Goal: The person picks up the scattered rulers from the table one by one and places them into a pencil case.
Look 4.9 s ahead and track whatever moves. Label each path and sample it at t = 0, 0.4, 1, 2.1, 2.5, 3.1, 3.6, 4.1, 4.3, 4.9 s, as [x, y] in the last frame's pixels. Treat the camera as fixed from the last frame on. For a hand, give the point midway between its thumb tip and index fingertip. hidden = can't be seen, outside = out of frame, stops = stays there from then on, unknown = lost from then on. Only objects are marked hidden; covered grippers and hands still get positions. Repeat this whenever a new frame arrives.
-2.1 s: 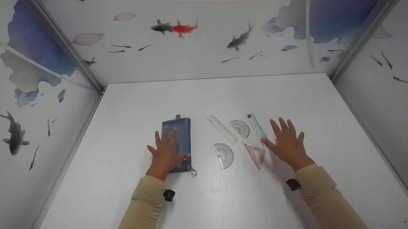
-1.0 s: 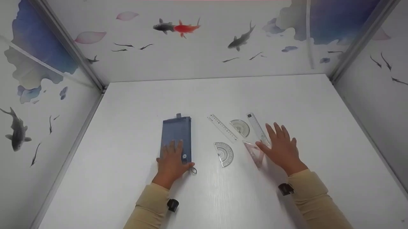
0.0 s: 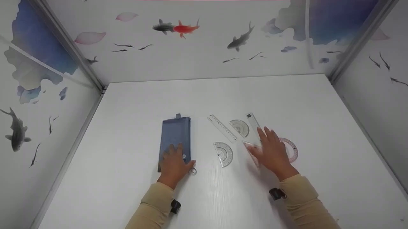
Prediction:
left hand: [191, 152] [190, 152] [189, 153] [194, 155] [195, 156] [195, 158] [192, 161] stops
right hand: [256, 138] [252, 139] [248, 139] [247, 138] unknown

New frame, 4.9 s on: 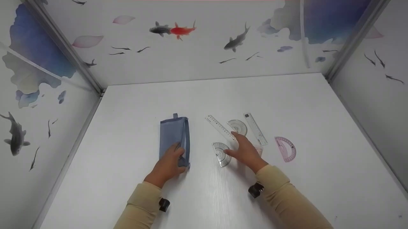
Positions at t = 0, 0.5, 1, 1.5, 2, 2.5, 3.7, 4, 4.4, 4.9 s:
right hand: [231, 142] [229, 144] [227, 146] [228, 146] [226, 148] [225, 150] stops

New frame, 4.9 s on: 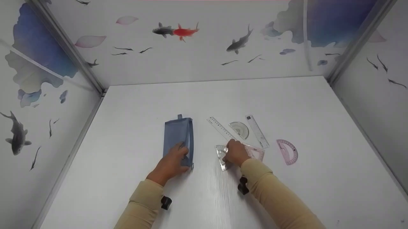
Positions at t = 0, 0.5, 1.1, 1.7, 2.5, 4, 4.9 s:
clear protractor: [223, 156] [223, 156] [223, 154] [224, 155] [225, 154] [223, 152] [216, 146]
right hand: [229, 154] [230, 152] [226, 152] [226, 153] [228, 151] [228, 146] [220, 141]

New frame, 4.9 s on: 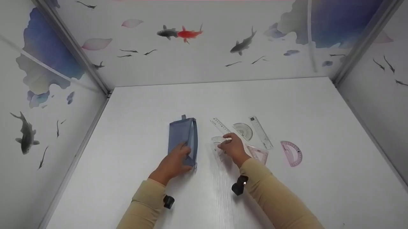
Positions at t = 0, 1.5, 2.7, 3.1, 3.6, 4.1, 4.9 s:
clear protractor: [219, 147] [206, 143] [200, 144] [199, 144] hidden hidden hidden
right hand: [223, 142] [210, 137] [206, 140] [205, 141] [203, 141] [203, 140] [207, 136]

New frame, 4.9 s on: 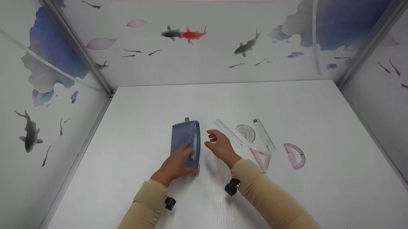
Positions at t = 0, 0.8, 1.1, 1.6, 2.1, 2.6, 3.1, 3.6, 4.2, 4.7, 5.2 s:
right hand: [209, 138] [218, 142] [221, 144] [226, 149] [235, 150] [244, 152] [253, 152] [259, 153] [263, 154] stops

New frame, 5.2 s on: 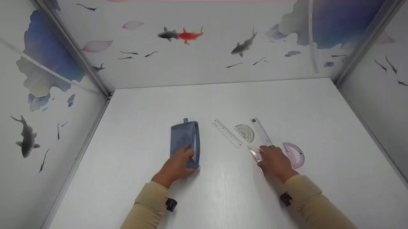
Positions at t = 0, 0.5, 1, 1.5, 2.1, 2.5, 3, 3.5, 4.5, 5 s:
pink triangle ruler: [259, 158] [259, 158] [259, 159] [258, 159] [258, 160] [258, 160] [258, 160] [256, 159] [244, 154] [236, 152]
right hand: [262, 155] [262, 158] [262, 158] [262, 158] [261, 157] [261, 157] [260, 157] [257, 155] [247, 150] [242, 147]

